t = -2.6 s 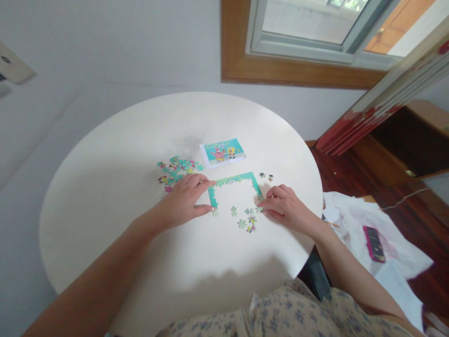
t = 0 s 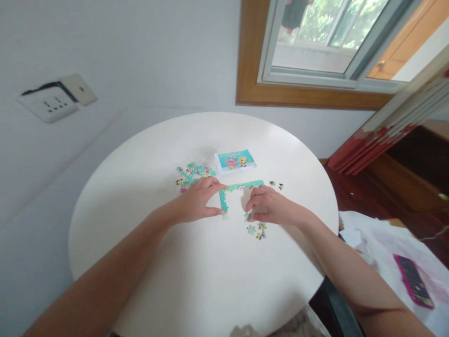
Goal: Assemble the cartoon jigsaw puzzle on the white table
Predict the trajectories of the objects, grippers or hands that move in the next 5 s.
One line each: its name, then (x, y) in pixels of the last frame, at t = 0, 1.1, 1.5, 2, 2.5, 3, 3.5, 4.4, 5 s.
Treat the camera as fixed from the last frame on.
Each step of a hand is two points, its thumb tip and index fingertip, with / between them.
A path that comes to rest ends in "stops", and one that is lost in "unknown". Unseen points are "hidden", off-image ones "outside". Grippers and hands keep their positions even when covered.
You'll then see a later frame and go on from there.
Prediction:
pale green puzzle piece: (251, 229) (251, 229) (251, 229) (251, 228) (248, 226) (248, 226) (249, 225) (253, 226) (234, 213)
right hand: (251, 220)/(247, 214) (262, 220)/(255, 219) (257, 228)/(250, 228) (256, 227)/(251, 228) (255, 220)/(249, 226) (254, 227)/(248, 226) (255, 228)/(247, 226) (258, 223)/(256, 227) (239, 214)/(240, 213)

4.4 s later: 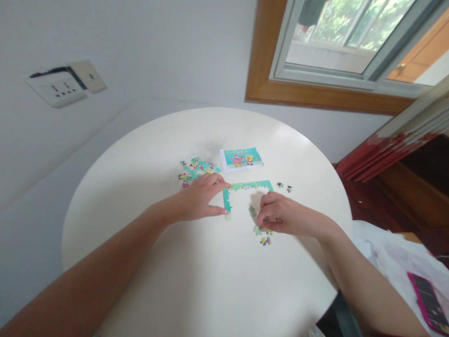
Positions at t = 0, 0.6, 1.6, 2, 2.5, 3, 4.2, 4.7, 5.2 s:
pale green puzzle piece: (257, 229) (238, 214) stops
right hand: (264, 227)/(261, 231) (243, 215)/(244, 214) (244, 223)/(235, 217) (245, 220)/(234, 217) (249, 211)/(238, 210) (265, 199)/(252, 199) (240, 218)/(236, 212) (240, 219)/(236, 212) (271, 184)/(262, 183)

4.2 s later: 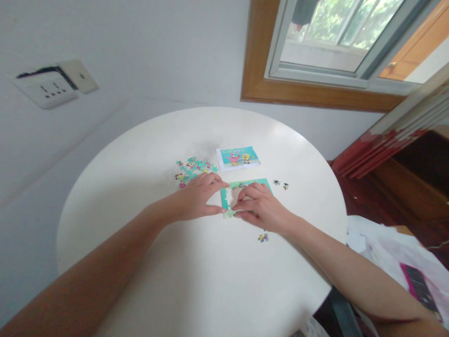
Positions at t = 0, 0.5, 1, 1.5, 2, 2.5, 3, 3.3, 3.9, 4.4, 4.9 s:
right hand: (237, 216)/(233, 211) (237, 217)/(233, 210) (267, 182)/(259, 181) (279, 172)/(271, 171) (257, 194)/(250, 192) (235, 219)/(232, 208) (260, 195)/(249, 197) (239, 214)/(235, 206) (237, 215)/(232, 210) (238, 217)/(233, 214) (237, 215)/(235, 217)

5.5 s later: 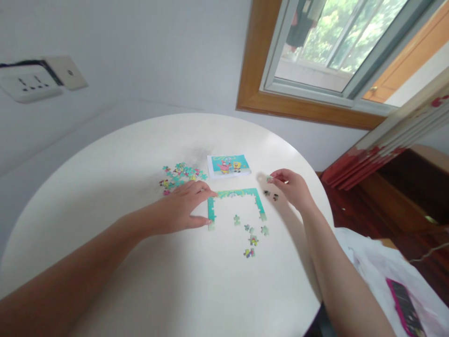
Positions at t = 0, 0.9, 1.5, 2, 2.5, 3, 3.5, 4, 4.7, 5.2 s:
green puzzle piece with black patch: (267, 193) (267, 193) (267, 193) (267, 193) (267, 193) (267, 193) (267, 194) (268, 192) (263, 208) (263, 208)
right hand: (271, 179)/(270, 179) (284, 199)/(276, 196) (277, 200)/(277, 200) (278, 205)/(277, 203) (279, 206)/(276, 204) (274, 195)/(267, 190) (271, 195)/(269, 193) (273, 196)/(265, 188) (265, 214)/(259, 209) (265, 212)/(262, 209)

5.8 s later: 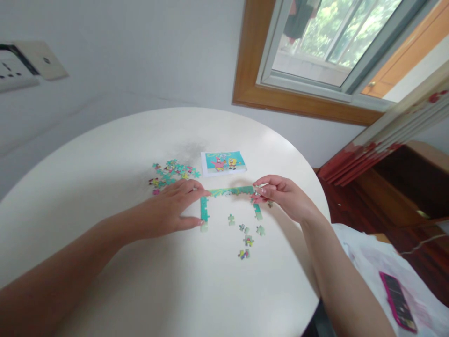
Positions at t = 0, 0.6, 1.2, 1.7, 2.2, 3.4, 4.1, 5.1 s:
green puzzle piece with black patch: (257, 190) (259, 188) (269, 191) stops
right hand: (259, 189)/(254, 187) (260, 188)/(259, 192) (275, 189)/(272, 192) (281, 205)/(269, 202) (275, 204)/(275, 204) (280, 200)/(276, 197) (279, 203)/(272, 201) (274, 209)/(275, 209)

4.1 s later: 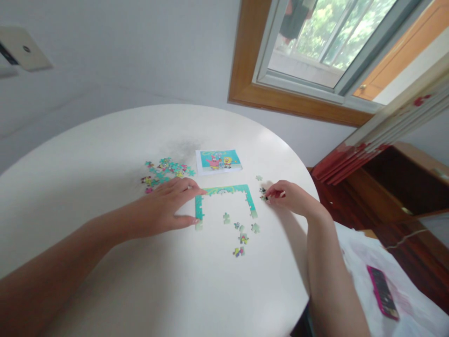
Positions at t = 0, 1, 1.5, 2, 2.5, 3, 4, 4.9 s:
puzzle piece with black and yellow marks: (265, 198) (265, 203) (255, 213) (246, 215) (246, 215) (248, 212) (238, 208) (232, 211)
left hand: (194, 217)/(203, 195) (193, 209)/(201, 191) (251, 210)/(247, 215) (247, 209)/(243, 215) (247, 208)/(242, 210) (246, 216)/(248, 209) (242, 207)/(237, 209) (231, 207)/(229, 212)
right hand: (274, 201)/(267, 200) (269, 207)/(270, 207) (256, 218)/(259, 216) (267, 208)/(258, 209) (261, 214)/(255, 216) (262, 214)/(255, 216) (263, 214)/(255, 217) (277, 192)/(270, 187)

